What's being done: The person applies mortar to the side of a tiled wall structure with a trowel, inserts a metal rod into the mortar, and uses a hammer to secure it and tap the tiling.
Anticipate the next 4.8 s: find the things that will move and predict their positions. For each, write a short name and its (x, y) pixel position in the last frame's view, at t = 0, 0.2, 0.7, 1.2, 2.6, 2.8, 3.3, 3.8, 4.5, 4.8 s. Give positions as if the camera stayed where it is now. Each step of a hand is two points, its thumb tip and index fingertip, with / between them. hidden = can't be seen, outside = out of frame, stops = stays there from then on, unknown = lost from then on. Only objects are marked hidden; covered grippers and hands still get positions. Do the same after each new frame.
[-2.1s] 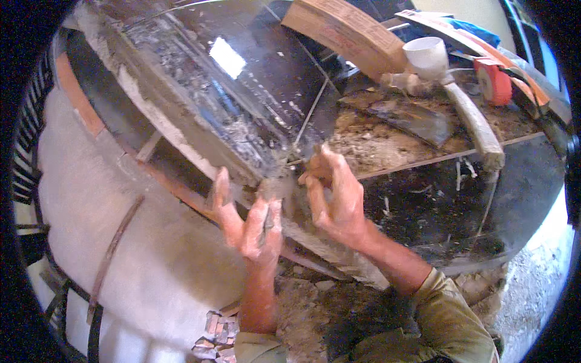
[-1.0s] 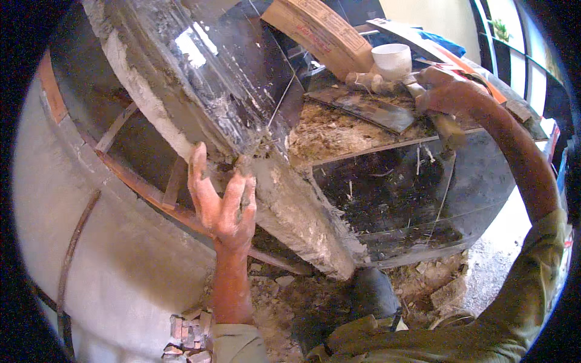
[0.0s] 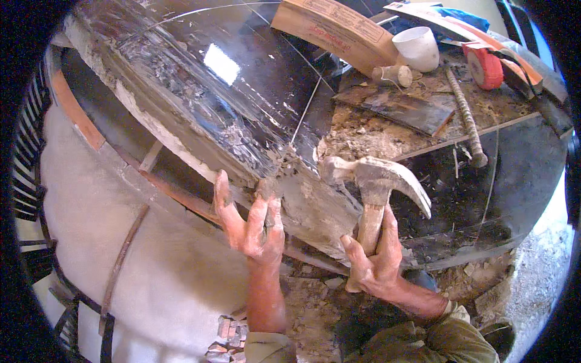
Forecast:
claw hammer with wooden handle: (374, 198) (371, 185) (354, 185) (351, 185) (395, 188) (413, 164) (418, 147) (420, 144) (422, 146) (417, 153)
thin metal nail: (289, 166) (289, 166) (289, 166) (289, 166) (289, 166) (292, 166) (299, 166) (296, 166) (308, 164) (337, 189)
left hand: (268, 198)/(264, 194) (268, 198)/(265, 199) (270, 200)/(267, 194) (271, 200)/(267, 188) (272, 210)/(261, 197) (310, 214)/(300, 198) (287, 174)/(296, 170) (286, 169)/(293, 169) (303, 166)/(311, 171) (351, 207)/(362, 211)
right hand: (349, 238)/(382, 197) (345, 226)/(378, 184) (342, 222)/(368, 180) (340, 220)/(365, 179) (371, 223)/(400, 184) (389, 202)/(416, 162) (403, 181)/(426, 139) (405, 179)/(428, 139) (406, 177)/(428, 140) (401, 181)/(426, 145)

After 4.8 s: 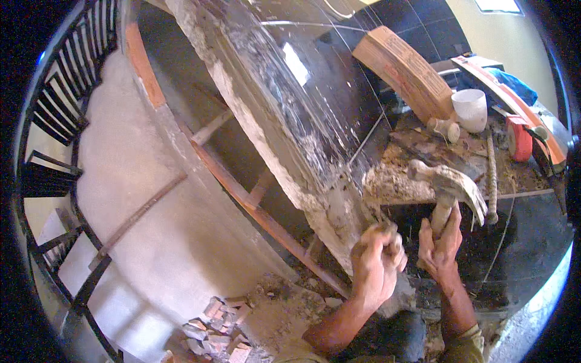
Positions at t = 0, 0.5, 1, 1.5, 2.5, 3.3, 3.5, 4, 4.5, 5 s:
claw hammer with wooden handle: (445, 201) (445, 205) (450, 229) (476, 266) (454, 283) (442, 319) (444, 334) (452, 343) (431, 311) (425, 171)
thin metal nail: (371, 214) (393, 251) (404, 234) (432, 181) hidden hidden hidden hidden hidden hidden
left hand: (380, 229)/(388, 235) (391, 257)/(389, 250) (407, 242)/(401, 233) (428, 197)/(423, 192) (398, 232)/(385, 208) (330, 220)/(301, 206) (327, 223)/(299, 206) (331, 223)/(315, 214) (299, 230)/(283, 214) (264, 79)/(193, 87)
right hand: (425, 221)/(453, 197) (427, 226)/(452, 200) (437, 257)/(458, 220) (450, 297)/(468, 260) (437, 313)/(454, 285) (430, 338)/(449, 317) (435, 350)/(451, 332) (443, 352)/(457, 341) (417, 332)/(438, 310) (378, 195)/(424, 163)

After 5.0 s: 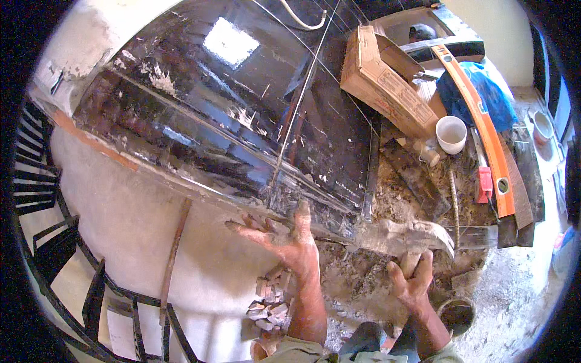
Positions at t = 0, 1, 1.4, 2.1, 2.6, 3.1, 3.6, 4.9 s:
claw hammer with wooden handle: (413, 250) (330, 152) (325, 148) (396, 151) (386, 177) (385, 179) (378, 175) (444, 197)
left hand: (304, 206)/(235, 222) (300, 207)/(245, 213) (300, 208)/(250, 212) (301, 214)/(258, 225) (303, 221)/(257, 222) (297, 209)/(254, 218) (300, 209)/(251, 215) (303, 213)/(251, 219)
right hand: (391, 265)/(413, 243) (291, 181)/(334, 158) (281, 180)/(326, 146) (374, 163)/(399, 135) (359, 207)/(375, 161) (350, 205)/(367, 167) (347, 203)/(375, 153) (434, 196)/(461, 171)

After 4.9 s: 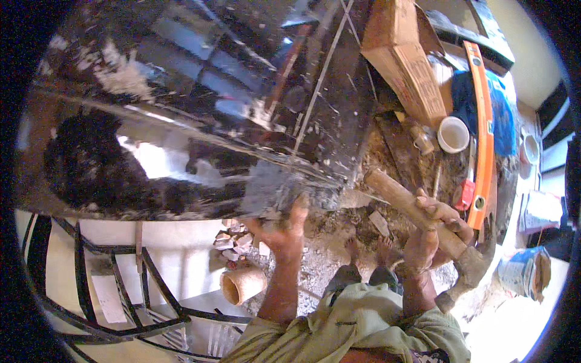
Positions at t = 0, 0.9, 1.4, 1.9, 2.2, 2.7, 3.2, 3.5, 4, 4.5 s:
claw hammer with wooden handle: (440, 236) (406, 280) (339, 275) (285, 285) (262, 274) (246, 285) (241, 278) (242, 273) (239, 278) (253, 273)
left hand: (301, 199)/(241, 195) (319, 232)/(287, 211) (324, 288)/(320, 245) (268, 268)/(280, 246) (231, 260)/(242, 242) (215, 274)/(217, 260) (218, 263)/(211, 249) (212, 260)/(213, 243) (215, 262)/(214, 247) (235, 259)/(245, 240)
right hand: (433, 234)/(461, 220) (401, 271)/(405, 270) (334, 278)/(340, 265) (323, 271)/(327, 255) (364, 193)/(365, 181) (358, 173)/(357, 175) (329, 182)/(330, 164) (312, 192)/(318, 157) (320, 214)/(333, 157) (328, 289)/(336, 278)

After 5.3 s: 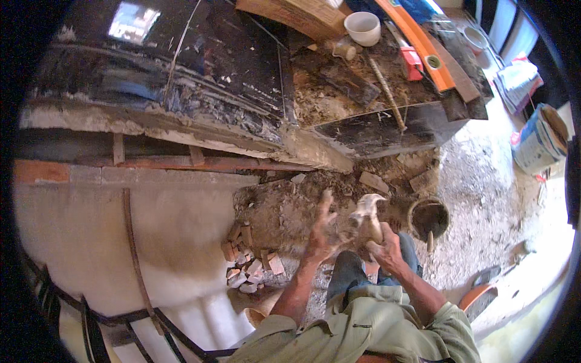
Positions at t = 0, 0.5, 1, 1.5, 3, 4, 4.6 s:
claw hammer with wooden handle: (372, 222) (374, 206) (367, 193) (369, 198) hidden hidden (383, 204)
left hand: (346, 233)/(319, 193) (303, 165)/(260, 165) (306, 153)/(264, 154) (306, 146)/(267, 147) (307, 154)/(271, 144) (302, 153)/(265, 149) (302, 160)/(264, 154)
right hand: (368, 242)/(375, 232) (373, 217)/(373, 213) (365, 197)/(363, 195) (366, 196)/(363, 191) (395, 181)/(398, 178) (394, 187)/(397, 184) (345, 149)/(346, 145)

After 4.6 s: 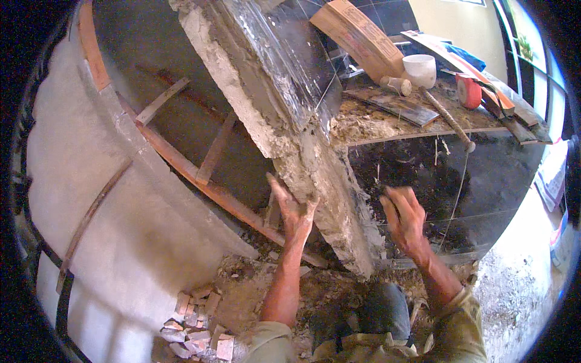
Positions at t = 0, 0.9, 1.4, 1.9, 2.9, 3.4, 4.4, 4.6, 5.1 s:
left hand: (320, 193)/(275, 172) (305, 140)/(260, 119) (303, 141)/(262, 122) (304, 140)/(264, 121) (300, 141)/(264, 123) (301, 142)/(266, 125) (300, 140)/(262, 124) (301, 140)/(261, 123) (296, 140)/(257, 126)
right hand: (385, 200)/(389, 190) (323, 126)/(327, 112) (322, 125)/(326, 112) (320, 123)/(325, 110) (319, 126)/(321, 111) (318, 127)/(321, 112) (318, 127)/(320, 112) (318, 127)/(321, 112) (340, 134)/(345, 116)

